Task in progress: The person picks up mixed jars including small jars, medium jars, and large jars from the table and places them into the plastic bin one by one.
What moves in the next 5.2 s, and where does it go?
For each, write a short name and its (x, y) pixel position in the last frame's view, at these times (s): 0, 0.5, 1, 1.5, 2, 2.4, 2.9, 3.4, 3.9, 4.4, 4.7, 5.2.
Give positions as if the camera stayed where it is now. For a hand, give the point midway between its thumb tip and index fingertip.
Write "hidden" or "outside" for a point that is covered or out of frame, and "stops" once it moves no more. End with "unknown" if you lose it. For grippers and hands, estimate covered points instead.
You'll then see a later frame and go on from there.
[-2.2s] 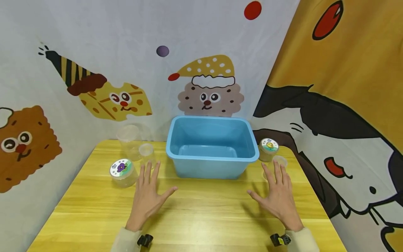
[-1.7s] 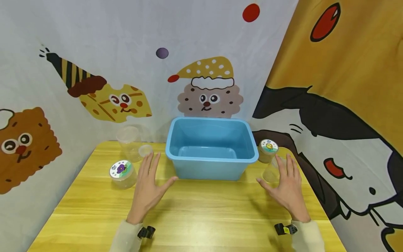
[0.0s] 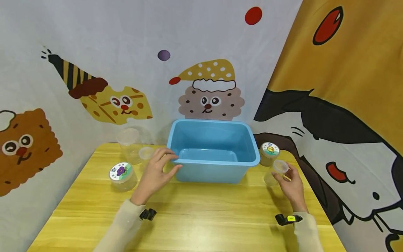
slim clear plastic jar: (276, 173) (277, 172) (277, 173) (279, 171) (278, 165) (279, 159) (279, 154) (277, 144) (267, 137) (259, 133) (254, 131) (245, 131)
right hand: (282, 168) (281, 169) (282, 170) (284, 167) (283, 161) (283, 156) (284, 151) (281, 140) (269, 133) (258, 131) (253, 129) (243, 130)

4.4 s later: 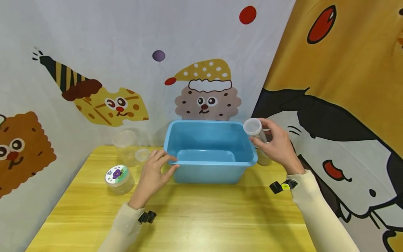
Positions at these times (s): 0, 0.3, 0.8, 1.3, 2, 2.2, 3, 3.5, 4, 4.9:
slim clear plastic jar: (256, 133) (251, 131) (242, 130) (237, 132) (189, 155) stops
right hand: (255, 130) (249, 129) (240, 130) (235, 133) (241, 128) (245, 126) (260, 125) (265, 127) (270, 132) (275, 139)

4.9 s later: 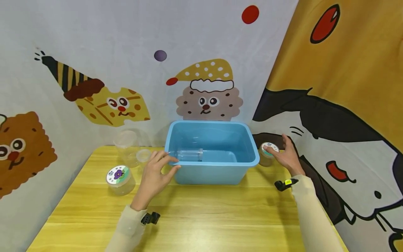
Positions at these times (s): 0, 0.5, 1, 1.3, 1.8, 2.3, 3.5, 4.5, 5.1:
clear jar with yellow cartoon lid: (268, 154) (268, 154) (269, 155) (269, 155) (269, 154) (271, 152) (270, 142) (269, 136) (268, 132)
right hand: (277, 140) (277, 146) (274, 151) (273, 152) (274, 152) (275, 150) (274, 140) (274, 133) (271, 131)

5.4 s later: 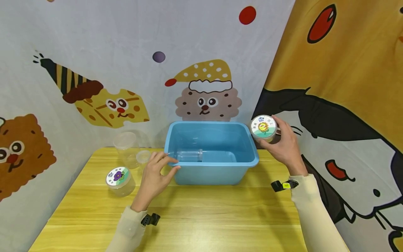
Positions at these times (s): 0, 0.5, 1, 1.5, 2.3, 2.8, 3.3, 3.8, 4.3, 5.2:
clear jar with yellow cartoon lid: (264, 130) (258, 129) (250, 128) (239, 126) (219, 127) (210, 145) (229, 155) stops
right hand: (268, 128) (261, 128) (252, 128) (241, 127) (221, 129) (212, 129) (219, 126) (231, 129) (240, 137) (242, 156)

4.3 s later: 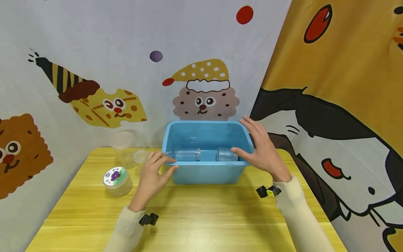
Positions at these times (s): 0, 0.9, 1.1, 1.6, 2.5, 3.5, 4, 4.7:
left hand: (178, 166) (178, 165) (177, 166) (177, 166) (167, 159) (122, 158) (114, 167) (115, 176)
right hand: (238, 136) (240, 155) (239, 160) (241, 166) stops

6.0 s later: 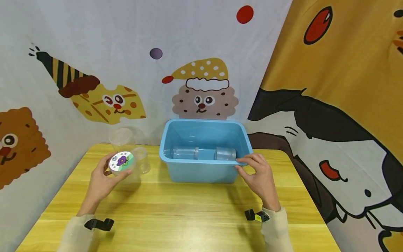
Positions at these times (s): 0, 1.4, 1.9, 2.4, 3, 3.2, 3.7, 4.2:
clear jar with purple cartoon lid: (123, 166) (130, 139) (139, 134) (149, 129) (163, 125) (169, 126) (178, 129) hidden
left hand: (123, 162) (130, 136) (141, 132) (152, 127) (168, 126) (173, 126) (185, 131) (181, 125)

